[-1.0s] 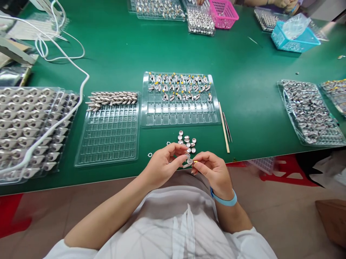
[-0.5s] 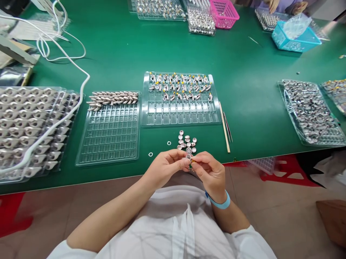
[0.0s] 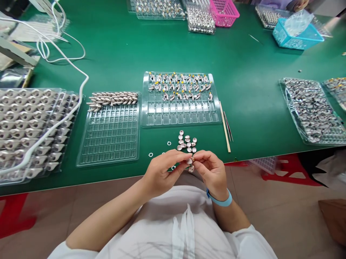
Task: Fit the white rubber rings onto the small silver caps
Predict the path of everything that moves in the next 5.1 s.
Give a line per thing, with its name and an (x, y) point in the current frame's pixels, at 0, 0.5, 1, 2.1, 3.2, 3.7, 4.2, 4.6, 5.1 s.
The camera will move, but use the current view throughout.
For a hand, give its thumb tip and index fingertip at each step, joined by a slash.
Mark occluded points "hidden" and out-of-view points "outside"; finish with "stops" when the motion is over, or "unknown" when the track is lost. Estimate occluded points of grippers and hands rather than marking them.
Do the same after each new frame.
small silver cap with yellow tab: (191, 168) (191, 164) (190, 160) (187, 160) (191, 164) (192, 164) (193, 169) (189, 169) (185, 165)
left hand: (185, 164)/(194, 158) (189, 161)/(190, 154) (190, 155)/(188, 156) (187, 161)/(187, 163) (187, 161)/(190, 157) (187, 162)/(192, 160) (189, 166)/(194, 165) (190, 163)/(191, 161) (188, 159)/(189, 157)
right hand: (195, 163)/(196, 159) (197, 161)/(195, 158) (193, 160)/(191, 159) (194, 168)/(186, 166) (197, 165)/(193, 163) (197, 164)/(193, 164) (195, 163)/(195, 166) (192, 160)/(193, 161) (196, 171)/(194, 168)

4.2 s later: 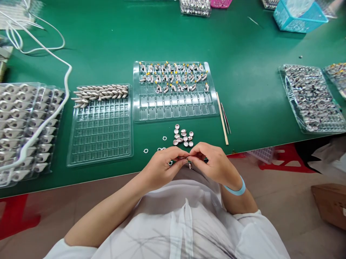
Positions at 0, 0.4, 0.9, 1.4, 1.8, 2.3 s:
small silver cap with yellow tab: (190, 164) (186, 164) (181, 161) (184, 159) (188, 157) (189, 155)
left hand: (185, 160)/(191, 159) (186, 158)/(187, 156) (184, 153)/(185, 152) (185, 152)/(186, 151) (186, 151)/(187, 149) (188, 152)/(189, 150)
right hand: (191, 158)/(192, 160) (189, 154)/(189, 156) (192, 166)/(191, 163) (183, 164)/(181, 159) (191, 161)/(189, 156) (193, 158)/(193, 153)

